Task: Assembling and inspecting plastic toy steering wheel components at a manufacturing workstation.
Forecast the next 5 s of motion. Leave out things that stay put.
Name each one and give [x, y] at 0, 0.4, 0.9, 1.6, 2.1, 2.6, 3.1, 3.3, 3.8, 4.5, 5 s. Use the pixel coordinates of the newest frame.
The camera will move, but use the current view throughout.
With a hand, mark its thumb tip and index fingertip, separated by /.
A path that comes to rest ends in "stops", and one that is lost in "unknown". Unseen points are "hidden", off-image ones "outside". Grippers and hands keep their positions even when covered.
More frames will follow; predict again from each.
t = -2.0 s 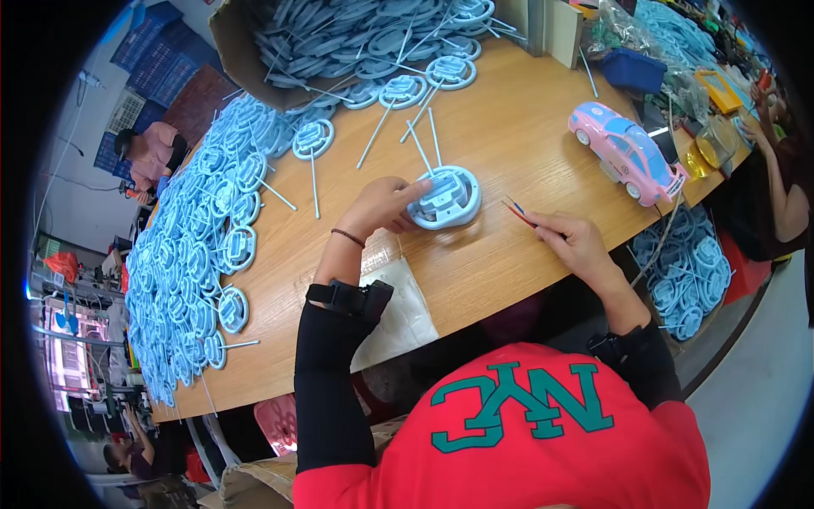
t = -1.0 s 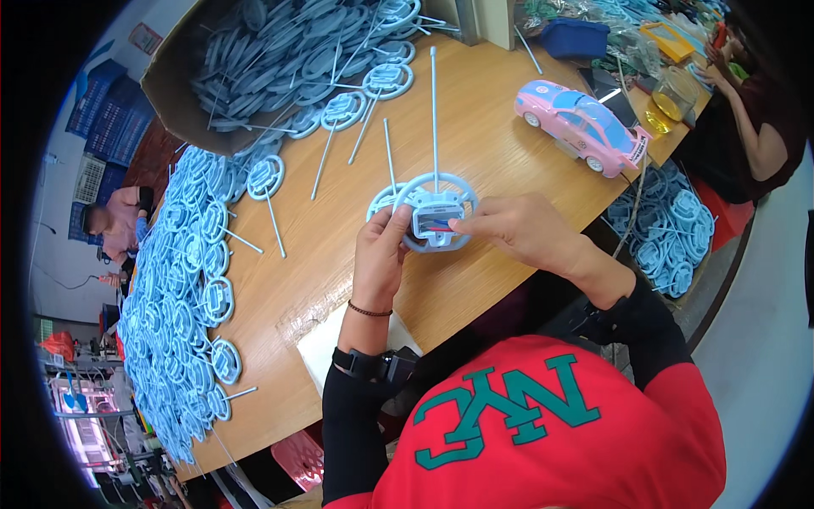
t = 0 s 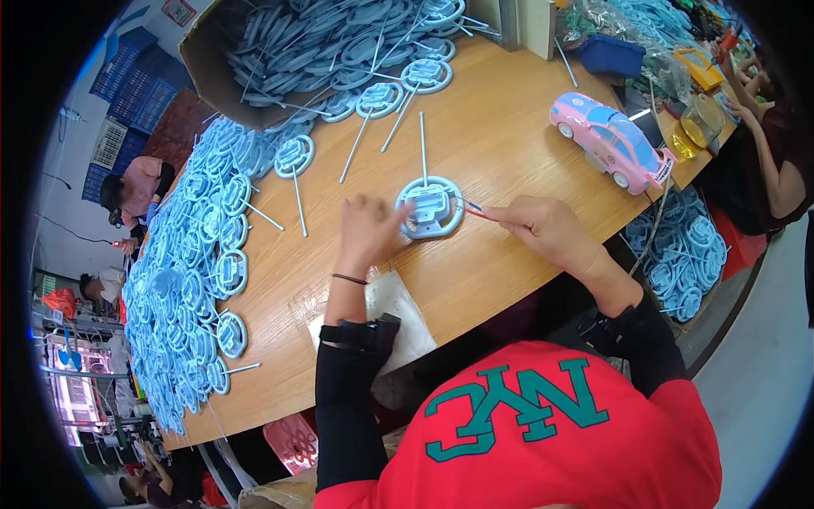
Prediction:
red and blue test probe wires: [480, 211] [469, 218] [469, 221] [467, 216] [465, 218] [503, 215] [504, 214] [505, 214] [506, 219] [472, 220] [461, 223]
light blue toy steering wheel: [429, 207] [455, 216] [450, 211] [464, 197] [447, 204] hidden hidden hidden hidden hidden hidden
light blue toy steering wheel: [380, 99] [380, 99] [380, 99] [380, 99] [380, 99] [380, 99] [382, 145] [380, 155] [365, 182] [455, 206] [461, 208]
left hand: [406, 208]/[384, 217] [441, 207]/[424, 207] [445, 200]/[430, 195] [434, 192]/[448, 190] [412, 188]/[434, 194] [349, 100]/[340, 100] [396, 146]/[369, 135] [399, 163]/[393, 130] [365, 167]/[357, 163] [427, 202]/[436, 192] [427, 206]/[437, 196]
right hand: [508, 223]/[489, 210] [502, 230]/[484, 219] [501, 235]/[485, 223] [499, 230]/[483, 219] [495, 231]/[479, 218] [526, 235]/[512, 217] [528, 233]/[516, 217] [526, 230]/[515, 215] [529, 236]/[516, 220] [510, 233]/[490, 220] [495, 235]/[477, 224]

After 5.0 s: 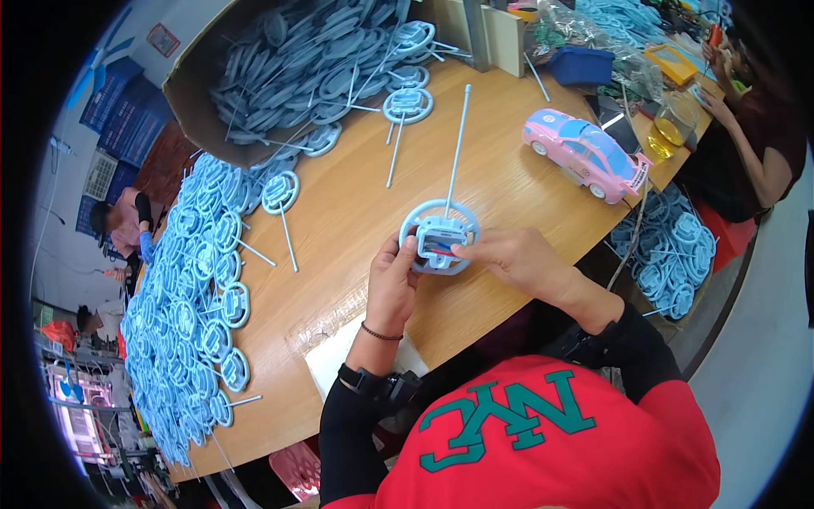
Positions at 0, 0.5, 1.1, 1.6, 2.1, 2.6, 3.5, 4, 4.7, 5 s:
red and blue test probe wires: [443, 251] [443, 254] [477, 241] [482, 241] [478, 238] [452, 244] [431, 240] [440, 241] [463, 217] [472, 224]
light blue toy steering wheel: [407, 104] [407, 104] [407, 104] [413, 118] [386, 190] [400, 219] [426, 228] [435, 230] [133, 236] hidden
left hand: [409, 237]/[419, 225] [408, 231]/[433, 230] [341, 119]/[335, 110] [425, 121]/[410, 101] [406, 177]/[386, 156] [382, 207]/[389, 201] [396, 223]/[412, 212] [403, 222]/[430, 218] [248, 177]/[252, 164] [403, 152]/[356, 138]
right hand: [476, 259]/[459, 250] [474, 261]/[457, 254] [502, 256]/[488, 243] [504, 255]/[490, 241] [504, 253]/[491, 238] [487, 255]/[469, 241] [466, 252]/[448, 240] [471, 254]/[455, 245] [493, 232]/[477, 219] [500, 239]/[486, 227]

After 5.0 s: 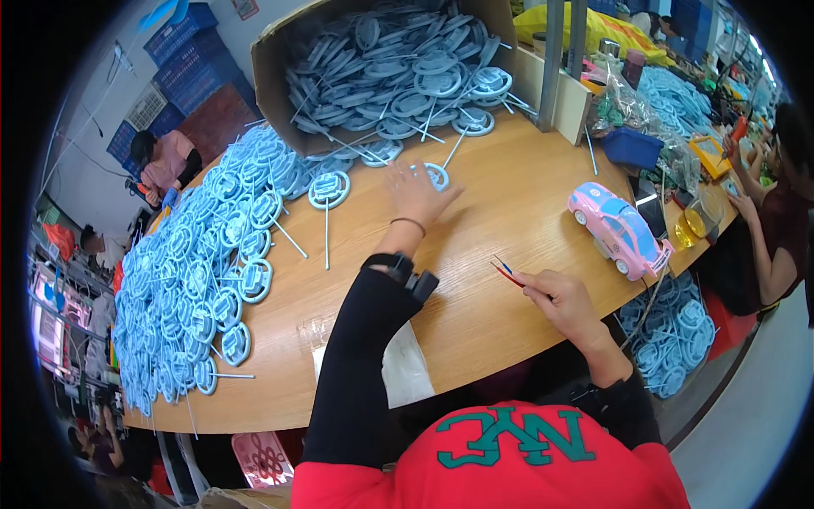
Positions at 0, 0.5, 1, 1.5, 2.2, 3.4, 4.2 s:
red and blue test probe wires: [506, 271] [494, 273] [484, 269] [473, 271] [481, 276] [482, 278] [531, 289]
light blue toy steering wheel: [425, 179] [410, 192] [474, 255] [472, 263] [485, 261] [488, 267] hidden
left hand: [454, 188]/[414, 163] [408, 181]/[404, 175] [444, 251]/[456, 241] [441, 250]/[464, 247] [448, 252]/[468, 245] [453, 254]/[477, 253] [384, 173]/[385, 153]
right hand: [528, 291]/[518, 277] [516, 290]/[506, 277] [513, 286]/[500, 271] [504, 290]/[488, 274] [507, 295]/[495, 280] [509, 296]/[495, 284] [545, 304]/[538, 290]

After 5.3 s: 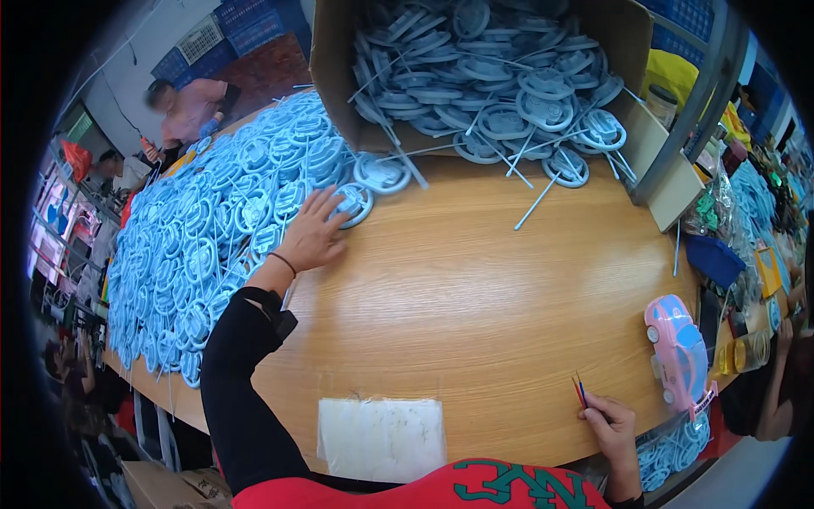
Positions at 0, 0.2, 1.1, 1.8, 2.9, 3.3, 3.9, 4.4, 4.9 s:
red and blue test probe wires: [580, 392] [580, 392] [588, 399] [576, 391] [576, 384] [573, 382] [573, 386] [574, 384] [545, 414]
large cardboard box of wheels: [473, 70] [473, 70] [473, 70] [478, 65] [453, 113] stops
light blue toy steering wheel: hidden hidden hidden hidden hidden [373, 293] [373, 293] [394, 283] outside
light blue toy steering wheel: hidden hidden hidden hidden [367, 233] [486, 290] stops
light blue toy steering wheel: hidden hidden hidden hidden [349, 271] [380, 282] [439, 298] stops
left hand: [338, 234]/[349, 212] [380, 217]/[389, 189] [371, 164]/[371, 153] [341, 106]/[335, 126] [305, 234]/[304, 222] [361, 298]/[364, 269] [372, 257]/[379, 243] [378, 243]/[381, 226] [387, 304]/[395, 295]
right hand: [587, 414]/[587, 397] [587, 412]/[587, 395] [592, 418]/[592, 402] [584, 412]/[583, 396] [586, 406]/[583, 388] [585, 403]/[582, 385] [584, 406]/[582, 387] [584, 405]/[583, 384] [564, 433]/[559, 417]

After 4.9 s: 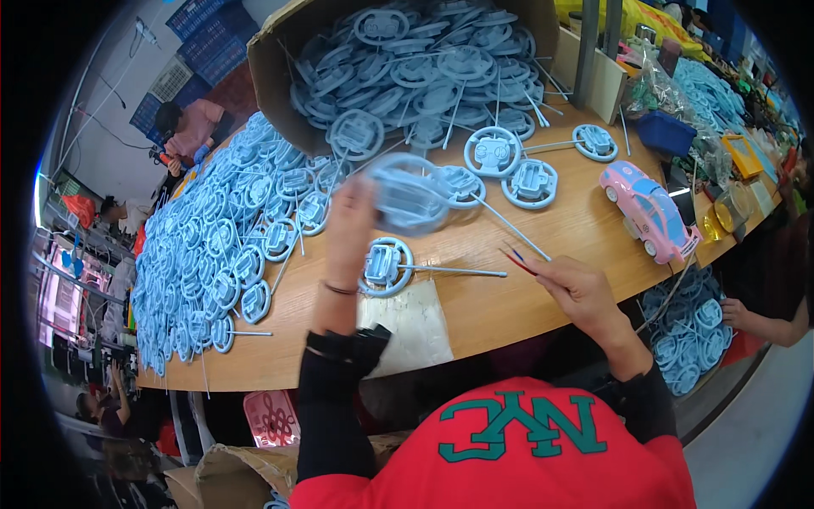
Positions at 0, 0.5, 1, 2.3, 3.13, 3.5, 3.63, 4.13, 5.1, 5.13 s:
red and blue test probe wires: [519, 261] [501, 256] [500, 254] [529, 265] [491, 250] [496, 255] [495, 257] [499, 256] [528, 251] [528, 248]
light blue toy steering wheel: [407, 195] [515, 238] [520, 229] hidden hidden hidden hidden hidden hidden hidden
light blue toy steering wheel: [383, 266] [383, 266] [383, 266] [381, 247] [489, 237] [493, 241] [494, 242] [495, 245] hidden hidden
light blue toy steering wheel: [356, 134] [356, 134] [356, 134] [356, 134] [356, 134] [356, 134] [356, 134] [356, 134] [386, 164] [383, 162]
left hand: [368, 184]/[376, 183] [475, 229]/[481, 223] [473, 227]/[494, 230] [374, 241]/[367, 216] [462, 226]/[473, 220] [468, 224]/[493, 228] [468, 224]/[494, 231] [471, 226]/[495, 233] [384, 167]/[360, 151] [381, 167]/[357, 145]
right hand: [545, 280]/[532, 261] [535, 276]/[519, 261] [530, 274]/[515, 261] [551, 283]/[540, 266] [523, 268]/[507, 253] [523, 273]/[510, 260] [524, 276]/[510, 262] [525, 276]/[512, 263] [545, 267]/[537, 247] [544, 266]/[537, 246]

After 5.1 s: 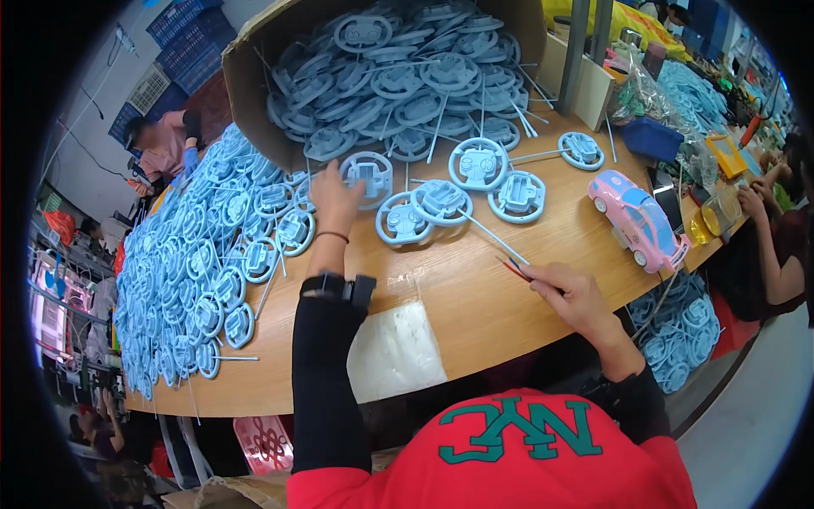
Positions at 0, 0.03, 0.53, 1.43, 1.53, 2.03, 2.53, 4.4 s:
red and blue test probe wires: [518, 270] [517, 266] [552, 225] [490, 268] [487, 270] [484, 271] [515, 262] [487, 260]
light blue toy steering wheel: [365, 179] [363, 179] [503, 243] [490, 255] [488, 257] [483, 257] [132, 209] hidden
light blue toy steering wheel: [441, 202] [441, 202] [441, 202] [441, 202] [441, 202] [441, 202] [441, 202] [489, 247]
left hand: [364, 183]/[338, 166] [360, 183]/[335, 161] [488, 241]/[465, 189] [462, 244]/[470, 238] [459, 246]/[470, 243] [457, 241]/[480, 244] [345, 151]/[353, 136] [459, 235]/[484, 236]
right hand: [536, 285]/[527, 266] [534, 284]/[527, 264] [542, 251]/[534, 243] [528, 285]/[505, 272] [524, 287]/[504, 274] [512, 289]/[495, 274] [536, 283]/[523, 261] [518, 282]/[503, 266]

